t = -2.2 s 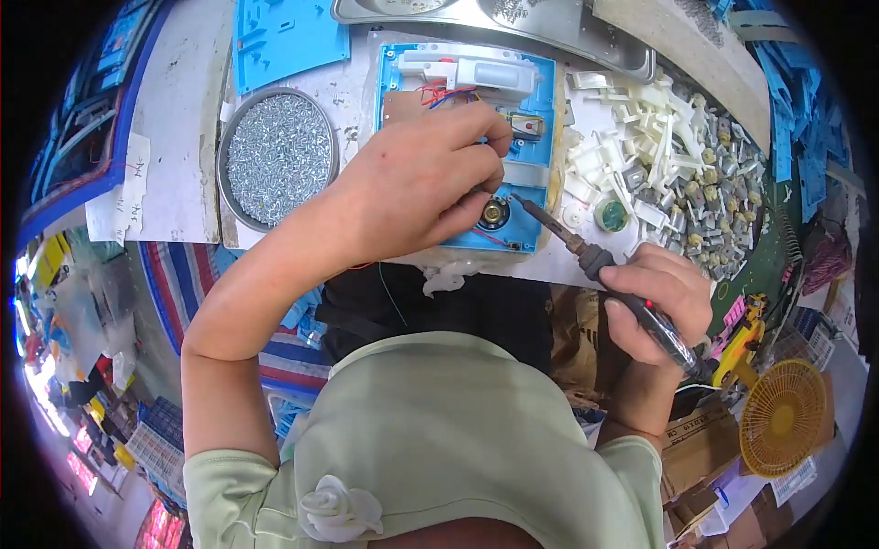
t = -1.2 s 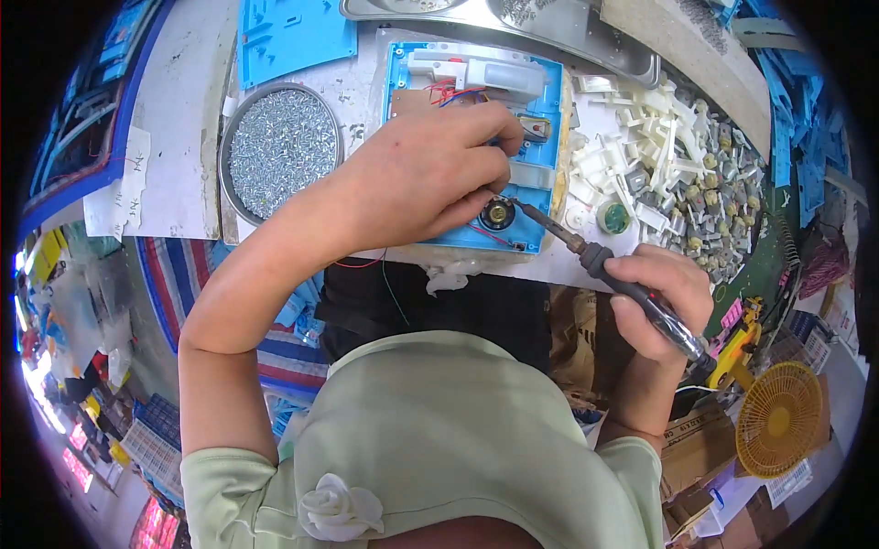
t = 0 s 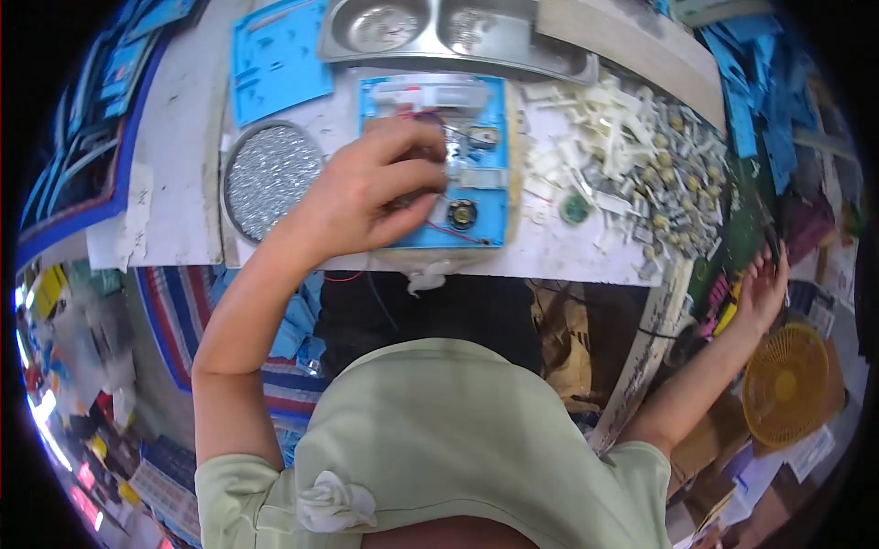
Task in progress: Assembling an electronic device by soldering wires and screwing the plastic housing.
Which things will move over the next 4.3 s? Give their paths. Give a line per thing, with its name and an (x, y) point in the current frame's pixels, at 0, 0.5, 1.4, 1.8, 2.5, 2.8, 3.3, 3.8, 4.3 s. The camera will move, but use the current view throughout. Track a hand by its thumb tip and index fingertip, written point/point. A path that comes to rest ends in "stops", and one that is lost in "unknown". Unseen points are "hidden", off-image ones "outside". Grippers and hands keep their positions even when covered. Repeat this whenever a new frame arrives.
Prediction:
blue plastic back cover: hidden hidden hidden hidden hidden hidden (759, 115) (800, 129) (449, 79)
left hand: (420, 197)/(435, 180) (425, 206)/(445, 187) (463, 172)/(477, 143) (460, 169)/(473, 143) (464, 142)/(457, 121) (458, 120)/(447, 98) (456, 128)/(451, 95) (435, 119)/(426, 47) (386, 123)/(364, 65)
right hand: (781, 257)/(776, 239) (766, 256)/(760, 242) (511, 138)/(527, 145) (508, 137)/(528, 140) (496, 140)/(516, 134) (487, 136)/(503, 116) (742, 118)/(743, 110) (835, 159)/(829, 142) (536, 160)/(561, 86)

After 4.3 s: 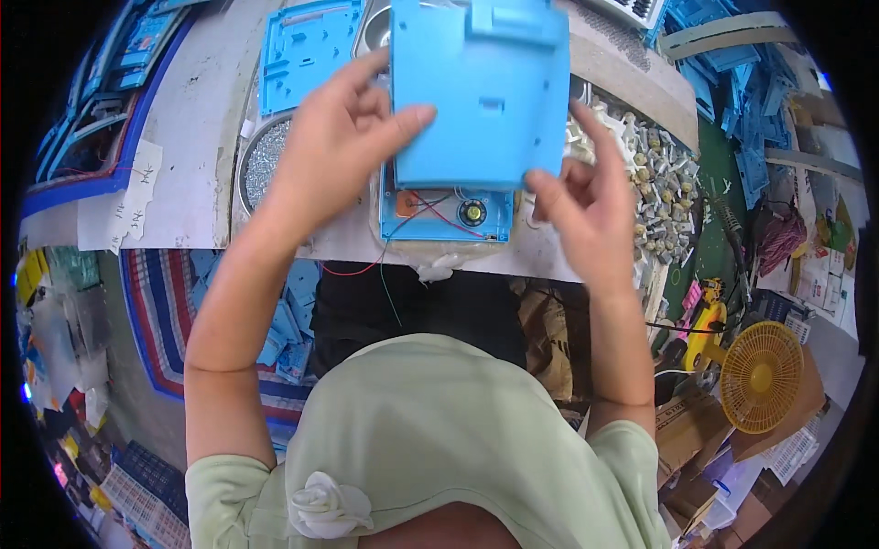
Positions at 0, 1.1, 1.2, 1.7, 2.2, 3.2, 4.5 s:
blue plastic back cover: (478, 93) (452, 160) stops
left hand: (426, 122)/(405, 71) (404, 189)/(391, 148) (401, 194)/(392, 154) (305, 175)/(296, 172) (322, 148)/(313, 153) (348, 135)/(330, 128) (445, 185)/(444, 177)
right hand: (542, 167)/(565, 109) (501, 211)/(506, 158) (504, 213)/(507, 159) (381, 161)/(381, 147) (340, 129)/(337, 124) (520, 93)/(518, 86) (541, 183)/(541, 157)

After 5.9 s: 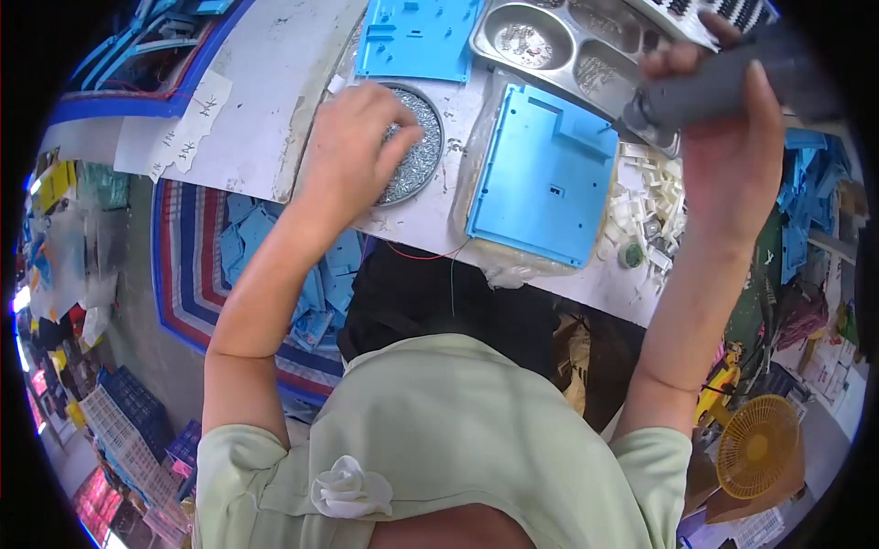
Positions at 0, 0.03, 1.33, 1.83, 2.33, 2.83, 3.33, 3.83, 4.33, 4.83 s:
gray electric screwdriver: (735, 85) (727, 96) (752, 344) (749, 328) (715, 323) (733, 297) (735, 225) (734, 124) (766, 199) (717, 199)
left hand: (411, 143)/(402, 135) (422, 146)/(412, 138) (551, 273)/(563, 257) (567, 263)/(574, 241) (529, 214)/(519, 203) (530, 214)/(515, 202) (525, 220)/(520, 206) (524, 226)/(521, 210) (533, 218)/(534, 203) (501, 205)/(507, 190)
right hand: (742, 63)/(698, 6) (742, 79)/(700, 22) (764, 382)/(770, 326) (734, 329)/(730, 271) (653, 293)/(668, 263) (647, 263)/(673, 257) (643, 176)/(664, 177) (658, 77)/(667, 90) (777, 177)/(765, 142) (672, 169)/(632, 120)

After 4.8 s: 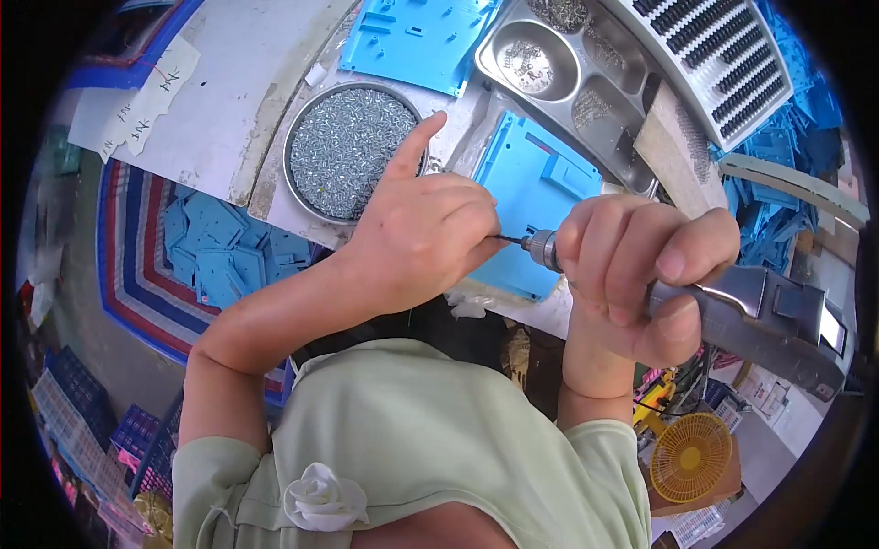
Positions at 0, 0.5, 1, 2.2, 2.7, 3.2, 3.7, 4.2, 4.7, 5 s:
blue device housing with electronics: (529, 210) (529, 210) (529, 210) (529, 210) (529, 210) (529, 210) (529, 210) (529, 210) (529, 210) (512, 216)
blue plastic back cover: (532, 203) (532, 203) (532, 203) (532, 203) (532, 203) (532, 203) (532, 203) (532, 203) (532, 203) (514, 208)
gray electric screwdriver: (700, 299) (688, 113) (694, 115) (665, 323) (616, 266) (608, 368) (597, 345) (729, 318) (698, 334) (737, 363)
left hand: (480, 239)/(491, 228) (376, 155)/(375, 143) (388, 167)/(385, 161) (449, 247)/(448, 236) (424, 224)/(411, 225) (444, 260)/(448, 249) (418, 206)/(447, 186) (503, 239)/(533, 217) (505, 235)/(536, 210) (553, 175)/(583, 144)
right hand: (690, 318)/(673, 260) (627, 65)/(631, 54) (615, 64)/(630, 57) (678, 319)/(643, 258) (462, 219)/(497, 202) (564, 366)/(574, 273) (437, 296)/(475, 278) (702, 266)/(704, 250) (649, 287)/(648, 279) (739, 343)/(740, 316)

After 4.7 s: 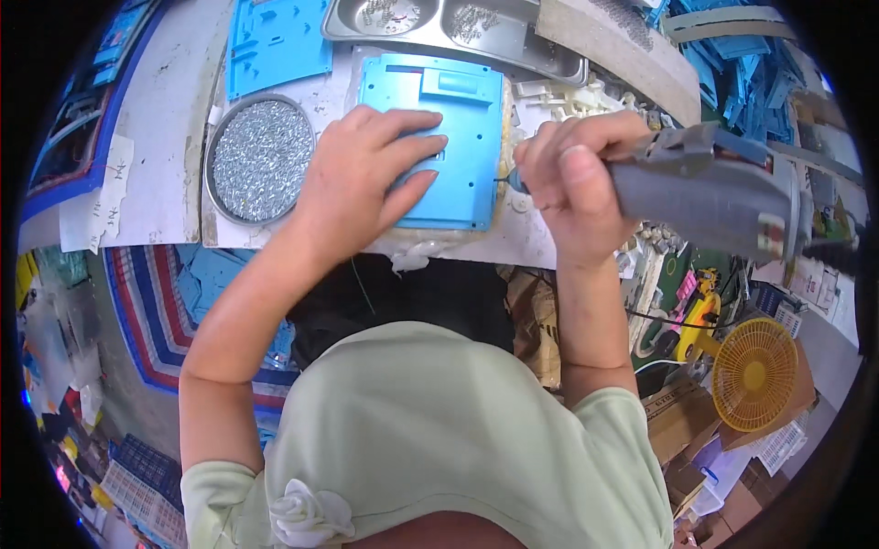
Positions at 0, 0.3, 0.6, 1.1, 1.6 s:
blue device housing with electronics: (429, 148) (421, 156) (207, 278) hidden hidden
blue plastic back cover: (430, 141) (421, 148) (199, 277) hidden hidden
gray electric screwdriver: (673, 189) (736, 196) (795, 215) (727, 105) (758, 111)
left hand: (416, 177)/(434, 137) (439, 97)/(447, 51) (197, 309)/(194, 305) (99, 181)/(96, 177) unknown
right hand: (566, 150)/(570, 146) (722, 161)/(695, 114) (758, 185)/(744, 151) (670, 73)/(654, 53) (696, 72)/(698, 64)

